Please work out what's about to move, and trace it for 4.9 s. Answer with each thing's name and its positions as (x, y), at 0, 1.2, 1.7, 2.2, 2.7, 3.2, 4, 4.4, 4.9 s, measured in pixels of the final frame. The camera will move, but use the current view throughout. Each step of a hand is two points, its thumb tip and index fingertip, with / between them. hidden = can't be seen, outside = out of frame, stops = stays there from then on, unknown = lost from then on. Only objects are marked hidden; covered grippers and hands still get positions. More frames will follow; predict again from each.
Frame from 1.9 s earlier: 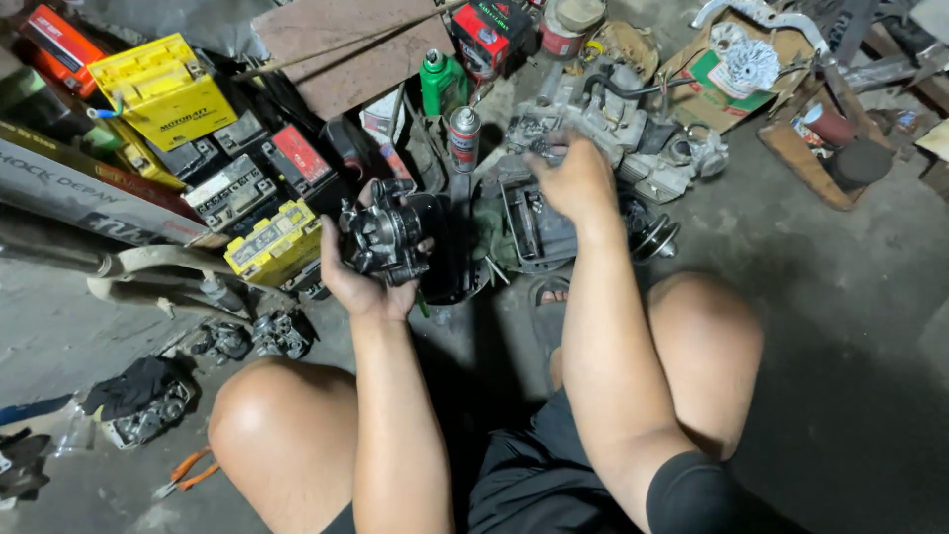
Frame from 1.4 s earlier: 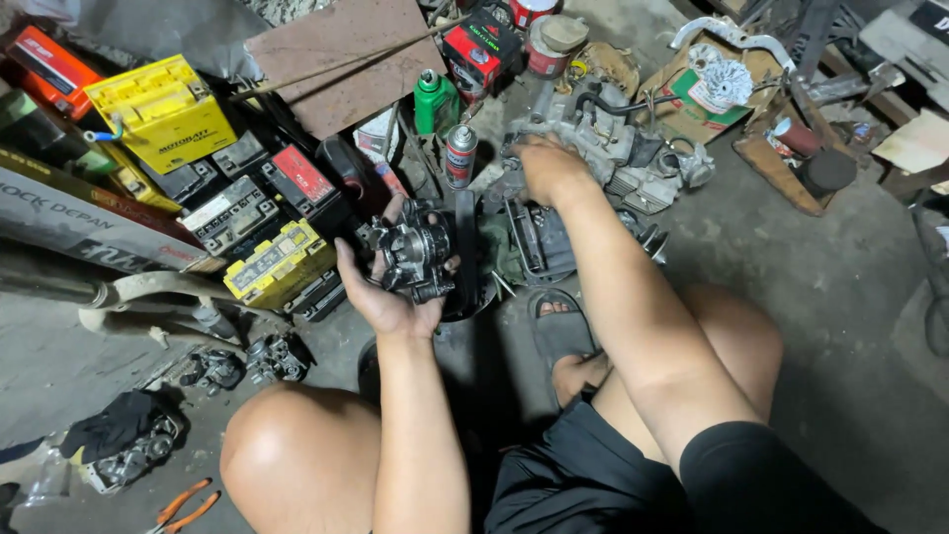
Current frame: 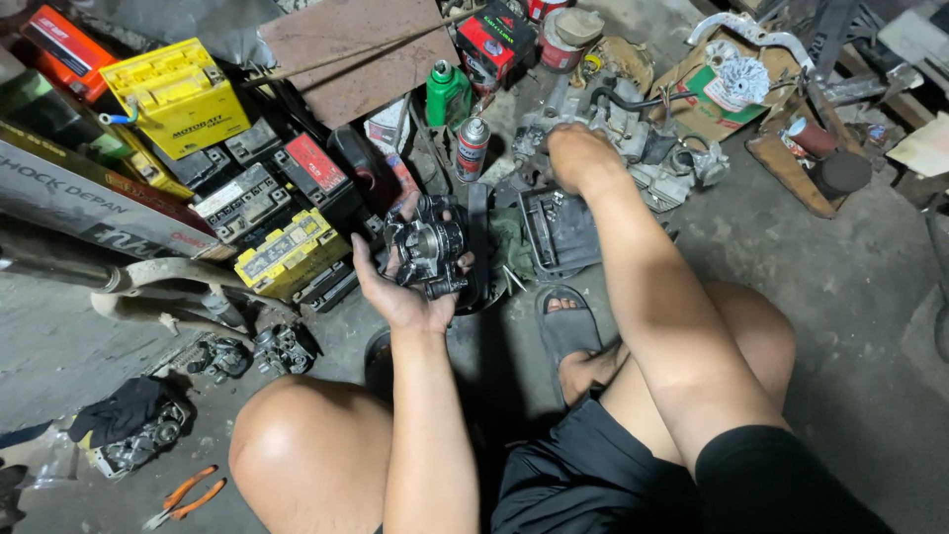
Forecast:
black and silver throttle body assembly: (426, 248) (446, 260) (439, 265) (431, 255) (456, 238) (460, 238) (460, 235) (463, 235) (488, 236)
left hand: (350, 234)/(415, 193) (381, 255)/(419, 214) (375, 253)/(421, 215) (372, 250)/(406, 215) (402, 228)/(441, 198) (405, 224)/(441, 195) (403, 225)/(450, 201) (412, 222)/(459, 199) (439, 221)/(481, 200)
right hand: (549, 175)/(562, 153) (504, 265)/(514, 217) (483, 256)/(490, 220) (515, 202)/(533, 191) (533, 182)/(548, 177) (522, 188)/(544, 182) (492, 219)/(496, 196) (522, 199)/(512, 197) (579, 213)/(582, 208)

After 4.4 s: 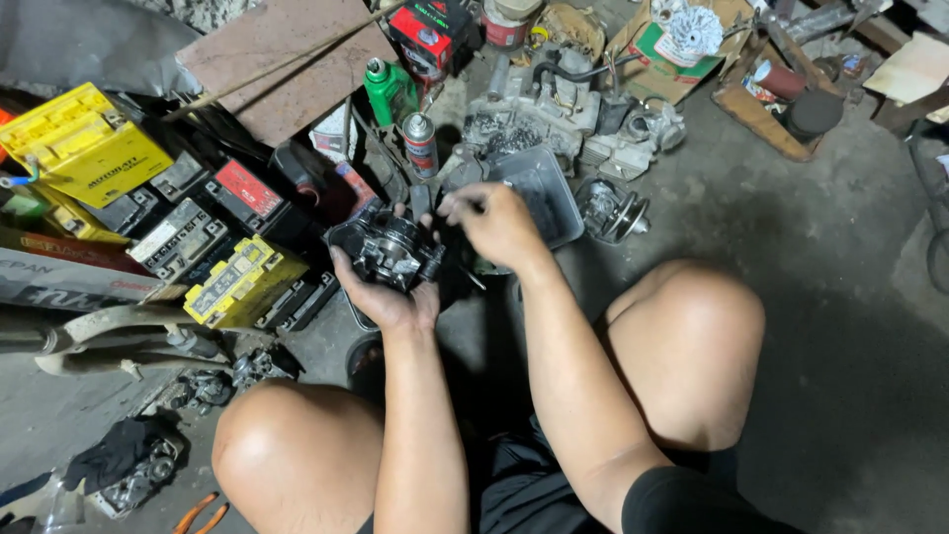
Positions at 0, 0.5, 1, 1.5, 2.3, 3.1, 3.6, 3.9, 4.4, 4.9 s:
black and silver throttle body assembly: (391, 249) (419, 246) (430, 244) (426, 243) (374, 270) (342, 290) (335, 295) (325, 301) (326, 305) (310, 292)
small silver bolt: hidden hidden hidden hidden (434, 204) (373, 280) (374, 304) (365, 307) (361, 312) (366, 282)
left hand: (332, 246)/(384, 212) (361, 240)/(408, 209) (374, 237)/(420, 208) (368, 240)/(416, 208) (307, 272)/(364, 233) (269, 298)/(310, 256) (273, 307)/(302, 268) (268, 313)/(285, 275) (263, 308)/(270, 276) (263, 305)/(252, 273)
right hand: (449, 203)/(439, 202) (526, 202)/(530, 195) (514, 199)/(513, 182) (523, 187)/(526, 178) (440, 212)/(437, 193) (379, 285)/(366, 265) (376, 294)/(370, 275) (375, 301)/(365, 284) (368, 307)/(360, 294) (375, 286)/(364, 265)

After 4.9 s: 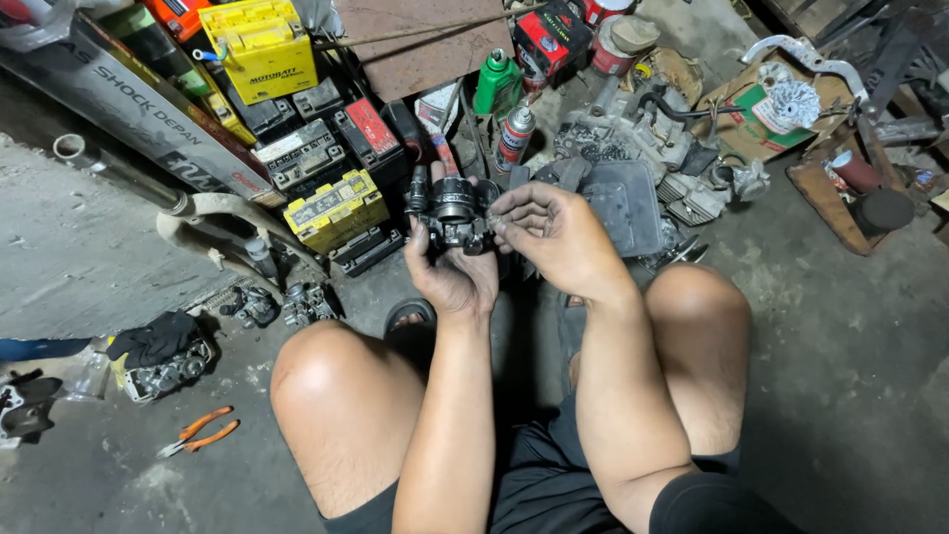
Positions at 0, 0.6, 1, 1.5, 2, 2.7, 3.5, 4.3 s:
small silver bolt: (494, 221) (484, 219) (484, 214) (482, 223) (475, 231) (482, 233) (482, 221) (480, 230)
left hand: (413, 210)/(408, 181) (448, 227)/(435, 177) (446, 223)/(433, 178) (443, 217)/(424, 178) (439, 209)/(421, 175) (442, 228)/(432, 184) (460, 220)/(442, 180) (463, 234)/(438, 182)
right hand: (501, 227)/(496, 206) (490, 216)/(483, 209) (491, 220)/(503, 204) (494, 226)/(493, 209) (490, 237)/(477, 220) (496, 228)/(484, 215) (501, 225)/(491, 206) (491, 236)/(491, 224)

